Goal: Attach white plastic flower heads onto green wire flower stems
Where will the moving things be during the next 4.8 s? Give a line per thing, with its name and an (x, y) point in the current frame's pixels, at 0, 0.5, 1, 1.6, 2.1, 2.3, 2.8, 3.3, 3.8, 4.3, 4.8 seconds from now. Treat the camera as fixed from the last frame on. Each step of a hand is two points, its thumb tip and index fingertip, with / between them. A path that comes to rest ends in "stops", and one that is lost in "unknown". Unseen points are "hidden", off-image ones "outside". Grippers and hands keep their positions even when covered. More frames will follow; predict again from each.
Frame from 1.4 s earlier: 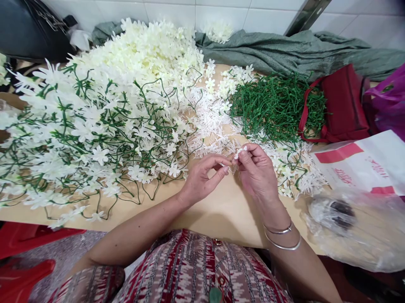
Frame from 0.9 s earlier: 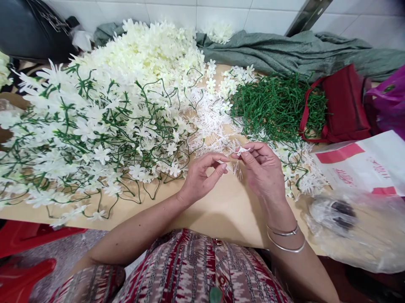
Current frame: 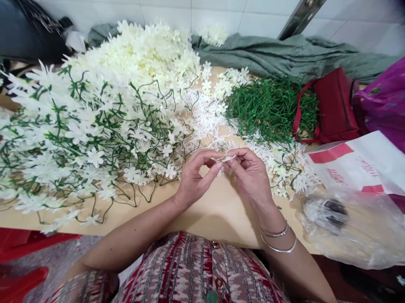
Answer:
white plastic flower head: (228, 158) (275, 145) (266, 147) (239, 160) (233, 158) (251, 149) (239, 162) (233, 166) (229, 168) (225, 169) (221, 167)
green wire flower stem: hidden hidden (238, 171) (216, 179) (215, 177) (222, 185) (214, 180) (217, 184) stops
left hand: (222, 166)/(223, 161) (239, 135)/(239, 135) (233, 154)/(226, 150) (209, 156)/(210, 146) (215, 160)/(216, 158) (221, 169)/(228, 168) (210, 171)/(224, 168) (219, 166)/(222, 169) (223, 170)/(227, 170) (222, 170)/(222, 178) (221, 168)/(221, 177)
right hand: (225, 160)/(227, 158) (269, 143)/(274, 144) (261, 144)/(265, 147) (238, 161)/(240, 158) (227, 159)/(232, 159) (245, 148)/(250, 149) (237, 166)/(241, 161) (230, 166)/(231, 163) (225, 169)/(229, 167) (220, 169)/(224, 169) (218, 166)/(223, 168)

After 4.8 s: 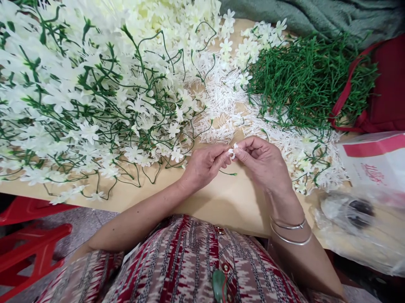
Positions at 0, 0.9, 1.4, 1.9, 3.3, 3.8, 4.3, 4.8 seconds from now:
left hand: (233, 153)/(231, 163) (233, 153)/(234, 159) (236, 155)/(234, 160) (233, 155)/(232, 162) (233, 153)/(236, 154) stops

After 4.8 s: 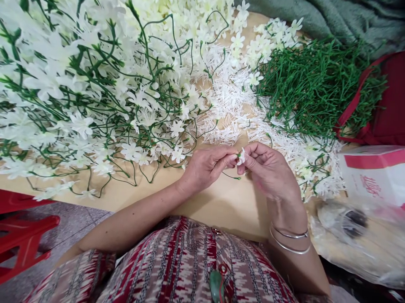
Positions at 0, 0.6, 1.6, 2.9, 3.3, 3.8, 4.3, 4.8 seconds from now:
white plastic flower head: (242, 157) (241, 155) (237, 154) (233, 150) (237, 153) (242, 157) (243, 151) (239, 148)
left hand: (238, 158)/(241, 158) (237, 157)/(238, 160) (234, 154)/(231, 163) (233, 149)/(234, 154) (236, 150)/(235, 153) (241, 156)/(237, 156) (239, 155)/(238, 158) (235, 152)/(236, 153)
right hand: (239, 155)/(241, 159) (238, 154)/(243, 156) (234, 154)/(237, 154) (237, 182)/(248, 164) (230, 183)/(233, 172) (247, 172)/(252, 163) (242, 162)/(236, 155) (260, 163)/(263, 150)

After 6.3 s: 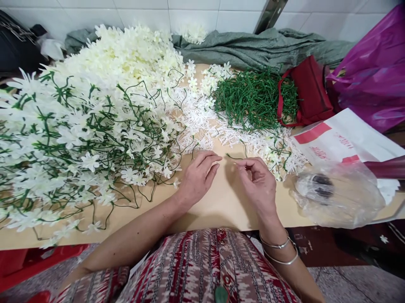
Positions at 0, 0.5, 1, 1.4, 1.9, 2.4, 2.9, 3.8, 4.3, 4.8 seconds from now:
white plastic stamen pin: (236, 164) (234, 170) (238, 176) (242, 180) hidden hidden hidden hidden hidden hidden
white plastic flower head: hidden hidden hidden hidden hidden (232, 134) (223, 150) (227, 156) (237, 156) (233, 158)
left hand: (217, 166)/(223, 161) (229, 149)/(233, 143) (259, 155)/(270, 153) (244, 145)/(249, 150) (250, 144)/(256, 146) (232, 131)/(230, 129) (223, 153)/(219, 149) (226, 159)/(232, 157) (199, 143)/(201, 139) (208, 160)/(208, 163)
right hand: (239, 168)/(236, 165) (234, 172)/(235, 173) (229, 184)/(229, 188) (241, 182)/(239, 180) (245, 165)/(242, 167) (230, 153)/(230, 154) (236, 154)/(232, 151) (226, 157)/(234, 147) (236, 157)/(241, 159) (232, 158)/(235, 159)

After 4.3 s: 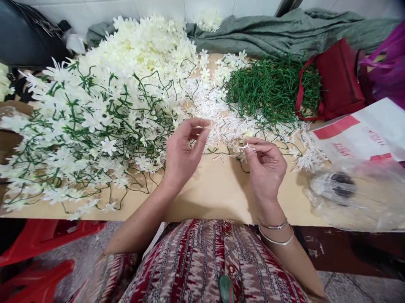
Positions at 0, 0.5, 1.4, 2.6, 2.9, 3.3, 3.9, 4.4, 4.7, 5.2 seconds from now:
white plastic flower head: (247, 147) (242, 149) (241, 154) (232, 157) (231, 156) (234, 154) (232, 157) (232, 152) (234, 153) (232, 157)
green wire flower stem: (219, 153) (223, 154) (216, 170) (220, 174) (220, 175) (225, 171) (225, 175) (222, 174) stops
left hand: (208, 132)/(211, 127) (216, 151)/(216, 154) (229, 149)/(226, 153) (228, 156)/(226, 161) (228, 156)/(226, 161) (229, 157)/(230, 157) (229, 157)/(228, 161) (229, 153)/(228, 156) (230, 155)/(229, 157) (230, 156)/(230, 160)
right hand: (246, 148)/(250, 150) (241, 148)/(244, 150) (238, 153)/(239, 154) (230, 158)/(233, 160) (230, 159)/(232, 160) (232, 155)/(235, 156) (231, 158)/(233, 158) (235, 151)/(236, 146) (232, 153)/(235, 146) (231, 158)/(233, 157)

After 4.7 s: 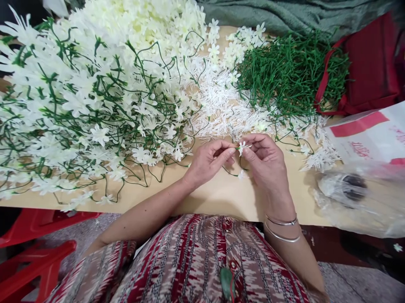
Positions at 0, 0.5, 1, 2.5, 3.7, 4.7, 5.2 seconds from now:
white plastic flower head: (242, 148) (239, 152) (242, 146) (262, 155) (256, 140) (225, 137) (230, 141)
green wire flower stem: (228, 172) (228, 171) (232, 171) (237, 172) (234, 178) (226, 170) (226, 170)
left hand: (237, 150)/(236, 152) (238, 151)/(236, 156) (241, 148)/(239, 151) (239, 156)/(240, 153) (235, 152)/(237, 150) (222, 132)/(219, 134) (229, 138)/(228, 139)
right hand: (240, 148)/(243, 140) (238, 153)/(240, 152) (243, 147)/(248, 145) (245, 150)/(246, 147) (254, 141)/(250, 138) (232, 146)/(237, 141) (232, 141)/(236, 143)

